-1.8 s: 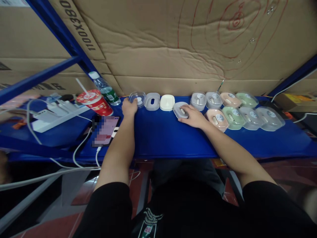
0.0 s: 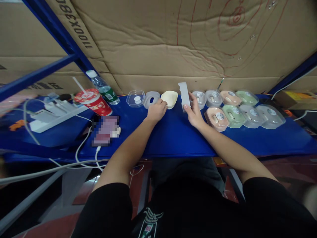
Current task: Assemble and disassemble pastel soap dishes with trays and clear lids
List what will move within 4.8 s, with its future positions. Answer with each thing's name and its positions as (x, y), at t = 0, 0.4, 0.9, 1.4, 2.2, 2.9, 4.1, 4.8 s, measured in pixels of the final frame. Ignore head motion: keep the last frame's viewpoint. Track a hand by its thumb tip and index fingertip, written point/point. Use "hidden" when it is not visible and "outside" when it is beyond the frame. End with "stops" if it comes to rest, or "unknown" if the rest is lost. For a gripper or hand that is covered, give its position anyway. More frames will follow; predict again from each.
grey slotted soap dish: hidden (182, 97) (178, 100) (141, 85) (153, 94) stops
clear soap dish lid: (200, 99) (200, 99) (200, 99) (200, 99) (200, 99) (199, 97) (188, 99) (170, 104)
grey slotted soap dish: (200, 101) (200, 101) (200, 101) (200, 101) (200, 101) (198, 100) (187, 107) (185, 106)
left hand: (167, 107)/(167, 106) (167, 106)/(167, 100) (178, 111)/(174, 112) (146, 98)/(145, 91) (153, 102)/(154, 94) (157, 104)/(159, 95) (157, 102)/(158, 97) (156, 97)/(157, 96)

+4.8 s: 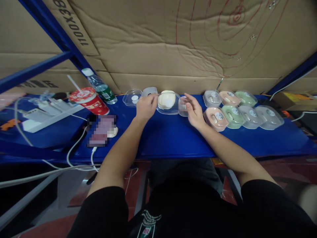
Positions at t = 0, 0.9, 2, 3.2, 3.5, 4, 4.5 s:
clear soap dish lid: (168, 104) (133, 97) stops
grey slotted soap dish: (184, 106) (186, 105) (164, 85) (149, 93) stops
cream soap dish tray: hidden hidden (182, 106) (166, 96) stops
clear soap dish lid: (216, 117) (216, 117) (216, 117) (216, 117) (204, 116) (184, 115) (180, 104)
pink slotted soap dish: (215, 120) (215, 120) (215, 120) (215, 120) (217, 115) (184, 117) (180, 114)
left hand: (154, 97)/(156, 96) (120, 96)/(119, 92) (167, 104)/(167, 104) (154, 101)/(149, 93) (162, 103)/(158, 93) (181, 125)/(180, 108) (178, 118)/(172, 99)
right hand: (186, 103)/(182, 91) (183, 115)/(179, 108) (175, 115)/(171, 101) (165, 103)/(168, 91) (199, 117)/(208, 103) (185, 123)/(182, 108) (185, 125)/(190, 98)

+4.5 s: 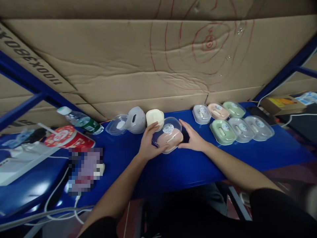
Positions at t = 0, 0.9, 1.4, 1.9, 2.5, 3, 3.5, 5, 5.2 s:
clear soap dish lid: (167, 133) (111, 123) (110, 130) (114, 128) (105, 145) stops
pink slotted soap dish: (170, 141) (172, 140) (173, 139) (172, 138) (169, 134) (177, 123) (180, 135) (153, 117) (154, 116)
cream soap dish tray: hidden hidden hidden hidden (172, 145) (170, 152) (170, 152) (171, 146) (171, 145)
left hand: (168, 145)/(159, 126) (122, 123)/(103, 117) (105, 118)/(104, 114) (105, 119)/(105, 119) (170, 144)/(158, 121) (166, 142)/(158, 121) (168, 141)/(166, 137) (157, 128)/(157, 119) (154, 125)/(156, 121)
right hand: (178, 149)/(179, 120) (180, 147)/(176, 138) (179, 146)/(175, 135) (179, 144)/(175, 135) (178, 142)/(176, 132) (191, 124)/(185, 130) (197, 121)/(181, 131) (180, 155)/(175, 141) (182, 152)/(175, 141)

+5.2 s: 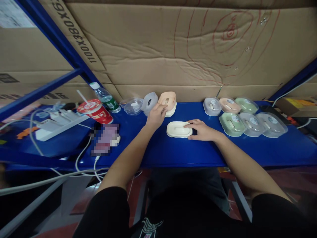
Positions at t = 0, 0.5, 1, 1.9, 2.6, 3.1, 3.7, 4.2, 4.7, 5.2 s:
pink slotted soap dish: (167, 100) (145, 99) (143, 98) (150, 102) stops
cream soap dish tray: (179, 130) (180, 123) (175, 102) (166, 104) (169, 106) stops
clear soap dish lid: (212, 106) (212, 106) (212, 106) (210, 105) (185, 116) (180, 114) (131, 105) (132, 106) (130, 106) (130, 106)
grey slotted soap dish: (212, 108) (212, 108) (212, 108) (210, 107) (184, 118) (186, 119) (184, 118) (184, 116) (183, 109) (161, 102)
left hand: (165, 110)/(167, 107) (148, 104)/(146, 101) (149, 104)/(144, 100) (171, 118)/(169, 111) (174, 125)/(174, 115) (166, 115)/(166, 113) (124, 100)/(124, 102) (127, 99)/(128, 98) (173, 123)/(171, 109) (149, 103)/(146, 106)
right hand: (188, 139)/(183, 128) (187, 132)/(188, 128) (175, 114)/(179, 111) (195, 115)/(202, 102) (185, 121)/(185, 110) (194, 108)/(185, 115) (181, 118)/(181, 113) (181, 128)/(183, 112) (184, 114)/(185, 108) (187, 110)/(185, 106)

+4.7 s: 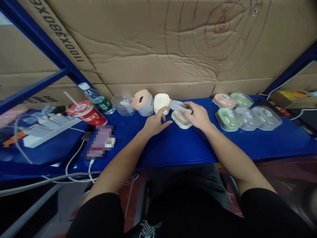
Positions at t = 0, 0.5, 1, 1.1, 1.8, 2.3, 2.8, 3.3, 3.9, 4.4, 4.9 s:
grey slotted soap dish: (179, 106) (155, 100) (125, 96) (128, 97) (135, 94) (138, 96) stops
cream soap dish tray: (181, 120) (181, 120) (181, 119) (181, 119) (179, 117) (180, 117) (172, 105) (161, 101) stops
clear soap dish lid: (228, 118) (228, 118) (228, 118) (228, 118) (228, 118) (228, 118) (228, 118) (228, 118) (228, 118) (183, 112) (178, 115)
green slotted soap dish: (228, 121) (228, 121) (228, 121) (228, 121) (228, 121) (228, 121) (228, 121) (228, 121) (228, 121) (183, 115) (177, 119)
left hand: (169, 122)/(167, 107) (143, 102)/(141, 105) (130, 95)/(133, 105) (129, 96)/(131, 105) (140, 104)/(136, 101) (140, 102)/(134, 98) (174, 124)/(177, 113) (160, 108)/(157, 104) (164, 113)/(162, 107) (166, 115)/(166, 112) (169, 120)/(168, 113)
right hand: (180, 111)/(181, 106) (182, 107)/(181, 103) (178, 116)/(177, 111) (178, 116)/(177, 112) (177, 129)/(178, 115) (183, 126)/(181, 115) (175, 113)/(177, 112) (172, 120)/(171, 113) (195, 108)/(204, 101) (179, 121)/(178, 106) (179, 125)/(178, 109)

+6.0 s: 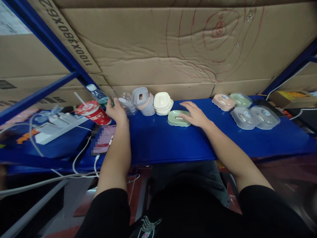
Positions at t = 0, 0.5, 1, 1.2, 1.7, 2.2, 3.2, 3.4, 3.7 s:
green slotted soap dish: (179, 118) (178, 118) (176, 116) (177, 114) (173, 109) (174, 103) (139, 93) stops
cream soap dish tray: hidden hidden (177, 124) (179, 125) (179, 125) (179, 125) (180, 123) (179, 117) (175, 107)
left hand: (115, 99)/(114, 98) (152, 107)/(150, 103) (171, 125)/(166, 109) (170, 127)/(166, 107) (164, 113)/(163, 111) (167, 116)/(162, 106) (154, 106)/(144, 96) (176, 124)/(175, 115) (177, 122)/(174, 112)
right hand: (178, 116)/(178, 104) (178, 127)/(177, 109) (177, 123)/(175, 110) (177, 119)/(176, 108) (180, 112)/(179, 103) (189, 98)/(185, 99) (186, 119)/(186, 121) (187, 116)/(186, 118) (184, 112)/(182, 112)

